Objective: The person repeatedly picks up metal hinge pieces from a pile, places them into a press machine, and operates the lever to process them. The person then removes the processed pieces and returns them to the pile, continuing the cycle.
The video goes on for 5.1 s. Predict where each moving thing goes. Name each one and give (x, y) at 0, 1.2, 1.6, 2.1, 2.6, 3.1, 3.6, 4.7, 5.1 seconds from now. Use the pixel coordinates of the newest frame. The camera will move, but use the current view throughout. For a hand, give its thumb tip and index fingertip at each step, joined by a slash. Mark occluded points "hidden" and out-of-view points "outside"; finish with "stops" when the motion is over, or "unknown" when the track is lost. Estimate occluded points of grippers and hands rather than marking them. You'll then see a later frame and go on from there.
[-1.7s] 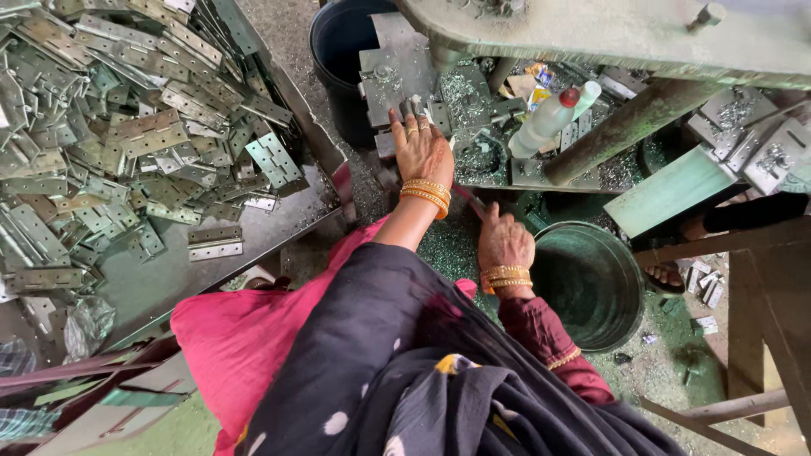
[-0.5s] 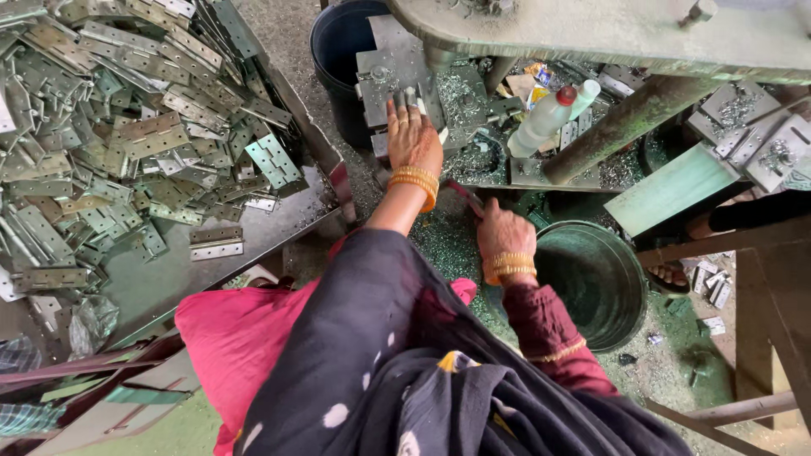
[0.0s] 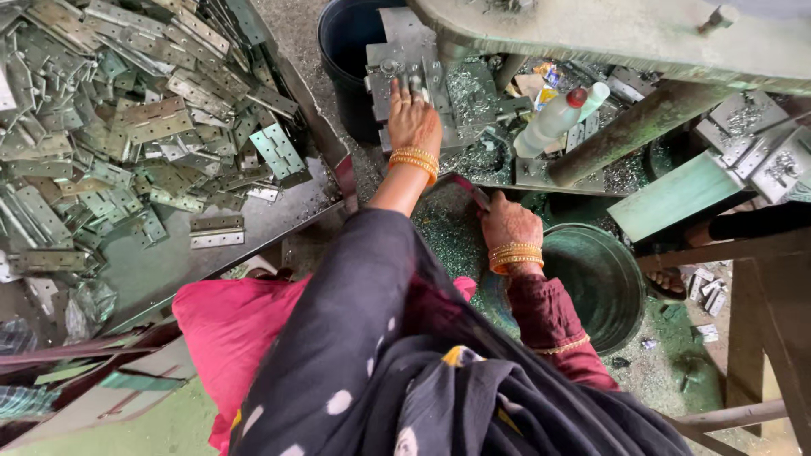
red bent lever handle: (465, 186) (465, 205) (462, 196) (470, 191) (471, 201) (469, 207) (463, 202) stops
steel hinge: hidden hidden (295, 173) (441, 139) (436, 125) (434, 106) (427, 99) (421, 84) (423, 75)
left hand: (430, 108)/(418, 96) (286, 174)/(262, 148) (292, 196)/(290, 186) (446, 159)/(449, 134) (463, 154)/(448, 129) (446, 141)/(433, 127) (438, 136)/(429, 124) (429, 117)/(421, 110) (430, 110)/(423, 99)
right hand: (483, 223)/(497, 221) (495, 246)/(501, 236) (489, 238)/(500, 223) (487, 219)/(497, 207) (493, 222)/(494, 211) (482, 241)/(495, 226) stops

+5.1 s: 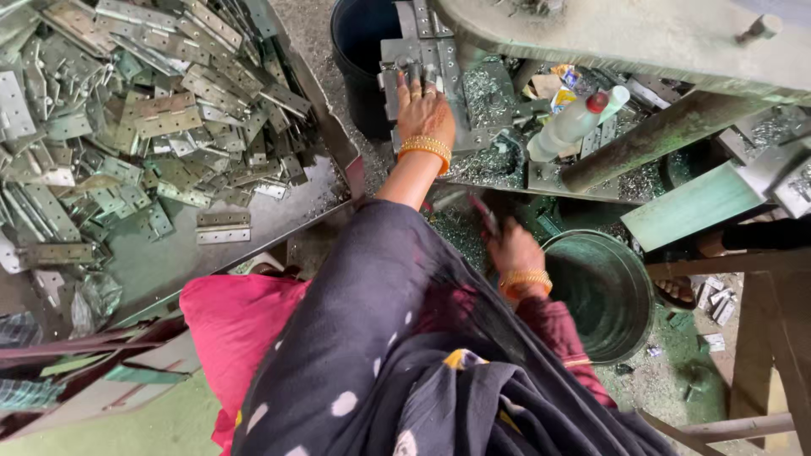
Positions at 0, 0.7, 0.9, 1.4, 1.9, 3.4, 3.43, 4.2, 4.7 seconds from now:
steel hinge: hidden hidden (453, 123) (445, 111) (452, 124) (431, 82) (432, 79) (437, 66) (437, 66)
left hand: (443, 100)/(436, 88) (439, 101)/(433, 87) (443, 164)/(442, 127) (461, 132)/(454, 127) (464, 145)/(449, 124) (446, 119)/(434, 103) (447, 118)/(435, 102) (321, 177)/(319, 155) (199, 143)/(176, 116)
right hand: (489, 232)/(505, 226) (487, 242)/(506, 229) (494, 223)/(512, 215) (500, 217)/(510, 211) (505, 216)/(515, 211) (491, 238)/(509, 235) (492, 237)/(510, 234) (496, 241)/(511, 236) (505, 239)/(521, 236)

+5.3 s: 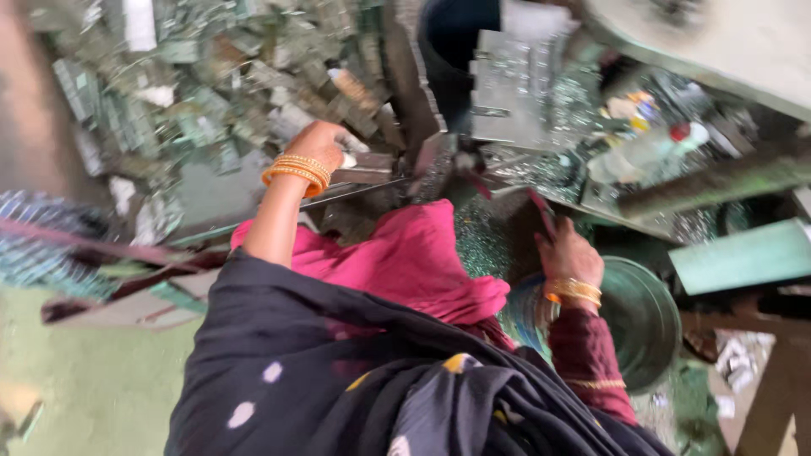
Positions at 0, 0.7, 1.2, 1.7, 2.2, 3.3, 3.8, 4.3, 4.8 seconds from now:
red bent lever handle: (533, 196) (531, 204) (526, 200) (522, 208) (519, 209) (544, 202) (530, 195) (529, 207) (525, 205)
steel hinge: (364, 166) (523, 116) (520, 113) (522, 92) (526, 70) hidden hidden hidden hidden
left hand: (349, 160)/(356, 149) (522, 153)/(513, 152) (519, 148)/(511, 139) (521, 125)/(512, 110) (521, 110)/(515, 101) (561, 117)/(559, 112) (530, 146)/(517, 132) (528, 138)/(519, 123) (522, 123)/(511, 116)
right hand: (539, 239)/(563, 231) (531, 242)/(554, 229) (530, 241)/(547, 242) (530, 244)/(544, 248) (530, 243)/(544, 245) (542, 222)/(564, 213) (536, 228)/(558, 221) (533, 235)/(548, 237) (531, 243)/(548, 246)

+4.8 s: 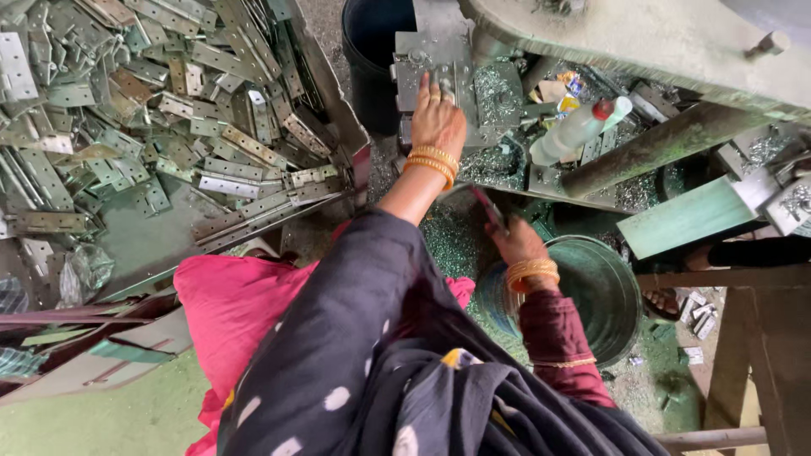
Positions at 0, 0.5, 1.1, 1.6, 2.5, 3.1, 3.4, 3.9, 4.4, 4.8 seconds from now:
steel hinge: (454, 86) (439, 72) (443, 57) stops
steel hinge: hidden hidden hidden (303, 175) (455, 117) (452, 110) (452, 104) (457, 91) (450, 73) (441, 51)
left hand: (456, 112)/(445, 107) (453, 107)/(444, 96) (428, 137)/(424, 111) (309, 168)/(307, 158) (464, 146)/(458, 117) (460, 138)/(446, 117) (461, 134)/(448, 116) (462, 122)/(452, 110) (450, 107)/(443, 100) (447, 88)/(439, 78)
right hand: (488, 228)/(506, 228) (488, 230)/(507, 231) (481, 237)/(499, 235) (489, 235)/(505, 230) (485, 231)/(510, 220) (488, 228)/(503, 229) (486, 234)/(499, 232) stops

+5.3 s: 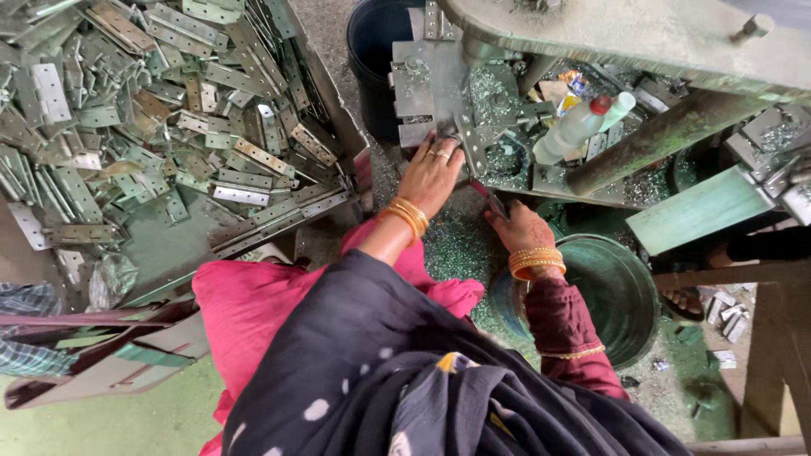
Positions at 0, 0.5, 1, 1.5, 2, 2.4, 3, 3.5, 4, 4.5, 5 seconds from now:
steel hinge: (461, 142) (452, 121) (450, 98) (451, 90) (446, 79) (444, 74) (443, 66) (443, 55) (452, 50) stops
left hand: (454, 164)/(458, 148) (469, 148)/(450, 132) (458, 117)/(447, 99) (459, 118)/(448, 102) (460, 108)/(446, 96) (452, 105)/(442, 98) (449, 101)/(438, 86) (453, 95)/(444, 84) (425, 151)/(425, 125) (324, 139)/(293, 111) (328, 162)/(307, 154)
right hand: (484, 213)/(506, 213) (486, 216)/(506, 213) (486, 225)/(504, 221) (488, 227)/(501, 224) (484, 221)/(500, 224) (487, 221)/(507, 222) (483, 222)/(501, 221) (487, 222)/(504, 226) (483, 237)/(498, 236) (495, 227)/(509, 224) (495, 221)/(512, 221)

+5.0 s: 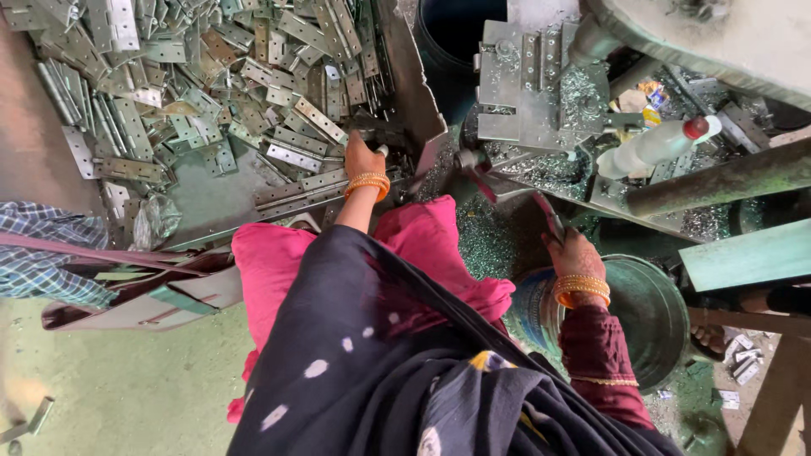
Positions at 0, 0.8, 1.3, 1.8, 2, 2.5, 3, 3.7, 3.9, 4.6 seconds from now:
steel hinge: hidden (379, 111) (373, 100) (525, 98) (532, 108) (534, 95) (532, 85) (537, 81) (537, 88) (531, 91)
left hand: (381, 144)/(362, 134) (390, 129)/(389, 121) (366, 97)/(362, 87) (531, 131)/(524, 109) (537, 144)/(533, 121) (537, 121)/(526, 108) (531, 121)/(527, 99) (531, 128)/(526, 113) (527, 124)/(524, 110) (534, 126)/(523, 118)

